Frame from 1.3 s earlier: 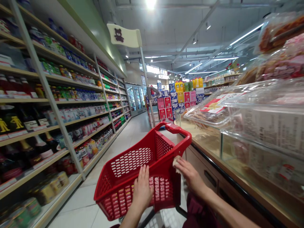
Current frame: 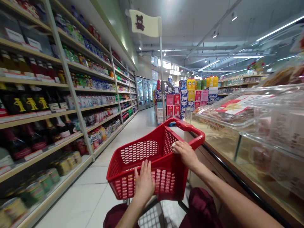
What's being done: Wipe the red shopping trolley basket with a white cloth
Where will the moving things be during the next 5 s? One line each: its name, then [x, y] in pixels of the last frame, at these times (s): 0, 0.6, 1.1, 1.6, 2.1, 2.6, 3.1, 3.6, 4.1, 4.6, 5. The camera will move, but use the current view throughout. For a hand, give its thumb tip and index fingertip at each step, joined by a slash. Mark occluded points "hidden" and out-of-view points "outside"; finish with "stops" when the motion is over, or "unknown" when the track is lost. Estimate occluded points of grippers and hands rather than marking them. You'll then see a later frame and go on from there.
red shopping trolley: [152, 162] [152, 161] [151, 159] [153, 153] [151, 146] stops
white cloth: [174, 147] [163, 156] [164, 158] [138, 164] [122, 159] [135, 155] [124, 156] [134, 153] [119, 157] [132, 153] [133, 152]
left hand: [150, 180]/[150, 162] [145, 180]/[144, 163] [166, 160]/[165, 157] [138, 163]/[141, 159] [122, 162]/[125, 156] [134, 160]/[133, 154] [123, 160]/[126, 154] [127, 160]/[131, 153] [124, 160]/[128, 152] [133, 157]/[136, 150] [135, 156]/[138, 149]
right hand: [179, 150]/[173, 147] [167, 156]/[162, 152] [171, 156]/[166, 146] [164, 151]/[163, 151] [160, 146]/[159, 146] [161, 146]/[159, 145] [159, 146]/[158, 145] [160, 147]/[158, 145] [160, 148]/[158, 144] [168, 144]/[165, 139] [169, 145]/[165, 139]

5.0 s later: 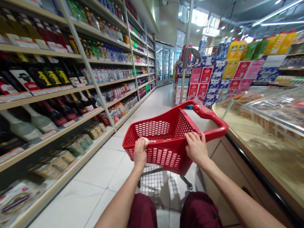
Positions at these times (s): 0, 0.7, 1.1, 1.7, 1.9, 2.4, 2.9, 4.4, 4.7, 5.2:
white cloth: [145, 141] [137, 144] [142, 143] [146, 143] [130, 145] [148, 144] [164, 142] [181, 133] [214, 124] [202, 141]
left hand: [146, 147]/[150, 139] [141, 148]/[145, 141] [141, 148]/[145, 142] [140, 149]/[143, 142] [135, 149]/[138, 141] [144, 149]/[148, 142] [156, 149]/[161, 141] [158, 153]/[161, 140] [160, 155]/[163, 141] [162, 155]/[164, 141]
right hand: [189, 144]/[185, 134] [190, 147]/[185, 136] [191, 147]/[186, 137] [190, 147]/[185, 137] [190, 147]/[185, 137] [190, 147]/[185, 137] [190, 148]/[185, 137] [186, 138]/[181, 132] [210, 131]/[205, 126] [206, 147]/[201, 141]

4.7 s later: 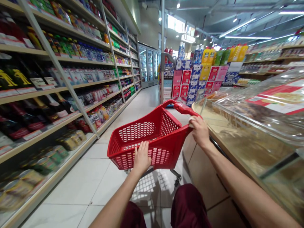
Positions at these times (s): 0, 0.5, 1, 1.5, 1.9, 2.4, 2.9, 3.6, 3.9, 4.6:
white cloth: [192, 121] [184, 138] [173, 151] [162, 142] [132, 154] [119, 165] [133, 158] [143, 142] [150, 149] [160, 147]
left hand: [146, 157]/[149, 143] [148, 157]/[149, 143] [139, 159]/[140, 145] [127, 162]/[129, 148] [116, 165]/[119, 149] [112, 165]/[115, 148] [126, 164]/[129, 161] [132, 168]/[133, 161] [132, 164]/[134, 156] [143, 159]/[142, 146]
right hand: [189, 128]/[184, 124] [187, 143]/[182, 138] [176, 149]/[171, 146] [164, 153]/[160, 148] [134, 164]/[130, 161] [126, 171]/[121, 169] [140, 160]/[133, 153] [143, 157]/[137, 153] [153, 159]/[148, 155] [163, 154]/[158, 150]

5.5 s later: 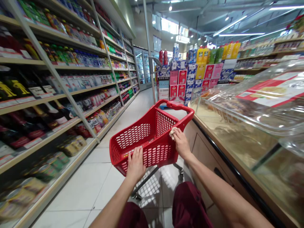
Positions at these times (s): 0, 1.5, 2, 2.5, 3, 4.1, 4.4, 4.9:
red shopping trolley: [148, 138] [147, 141] [149, 142] [150, 138] [154, 135] [156, 136] stops
white cloth: [173, 133] [185, 117] [175, 124] [163, 135] [151, 145] [139, 153] [151, 147] [160, 150]
left hand: [142, 164]/[142, 149] [138, 166]/[139, 151] [141, 167]/[142, 151] [148, 166]/[148, 150] [134, 169]/[133, 154] [132, 172]/[132, 157] [134, 171]/[136, 163] [141, 171]/[143, 155]
right hand: [177, 142]/[171, 137] [180, 121]/[177, 122] [174, 127]/[170, 127] unknown

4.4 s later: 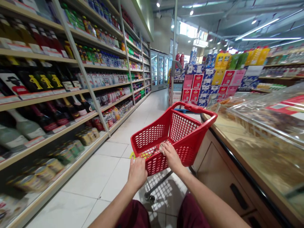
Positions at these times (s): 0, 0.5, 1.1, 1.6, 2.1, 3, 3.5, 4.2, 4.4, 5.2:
red shopping trolley: [168, 138] [169, 138] [171, 134] [168, 134] [169, 135] [171, 133] stops
white cloth: [162, 148] [172, 152] [175, 155] [166, 159] [168, 156] [169, 175] [180, 166] [189, 165] [189, 173] [187, 168]
left hand: [144, 169]/[146, 161] [151, 170]/[154, 155] [159, 169]/[163, 154] [160, 170]/[164, 157] [159, 168]/[164, 154] [172, 179]/[174, 178] [165, 165]/[170, 153] [167, 171]/[171, 156] [188, 177]/[186, 166] [169, 163]/[171, 152]
right hand: [166, 151]/[160, 146] [174, 156]/[168, 151] [177, 158]/[173, 155] [173, 162]/[168, 156] [171, 168]/[165, 162] [176, 183]/[169, 169] [185, 172]/[178, 165] [196, 173]/[189, 163] [198, 177]/[190, 164] [194, 169]/[187, 161]

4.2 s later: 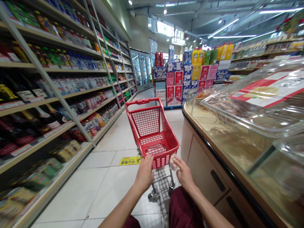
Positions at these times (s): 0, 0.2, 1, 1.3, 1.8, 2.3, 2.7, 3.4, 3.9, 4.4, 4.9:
white cloth: [173, 161] [171, 171] [172, 164] [172, 150] [158, 174] [161, 162] [174, 154] [154, 155] [161, 153] [171, 148] [159, 155]
left hand: [150, 173]/[154, 156] [170, 175]/[169, 164] [152, 165]/[154, 152] [146, 170]/[151, 154] unknown
right hand: [180, 168]/[172, 160] [179, 172]/[172, 161] [179, 164]/[172, 158] [178, 162]/[172, 153] [160, 174]/[153, 169] [167, 170]/[160, 163] [180, 165]/[173, 156] [159, 159]/[154, 154] [165, 158]/[159, 153] [169, 155]/[163, 150] [163, 160]/[157, 153]

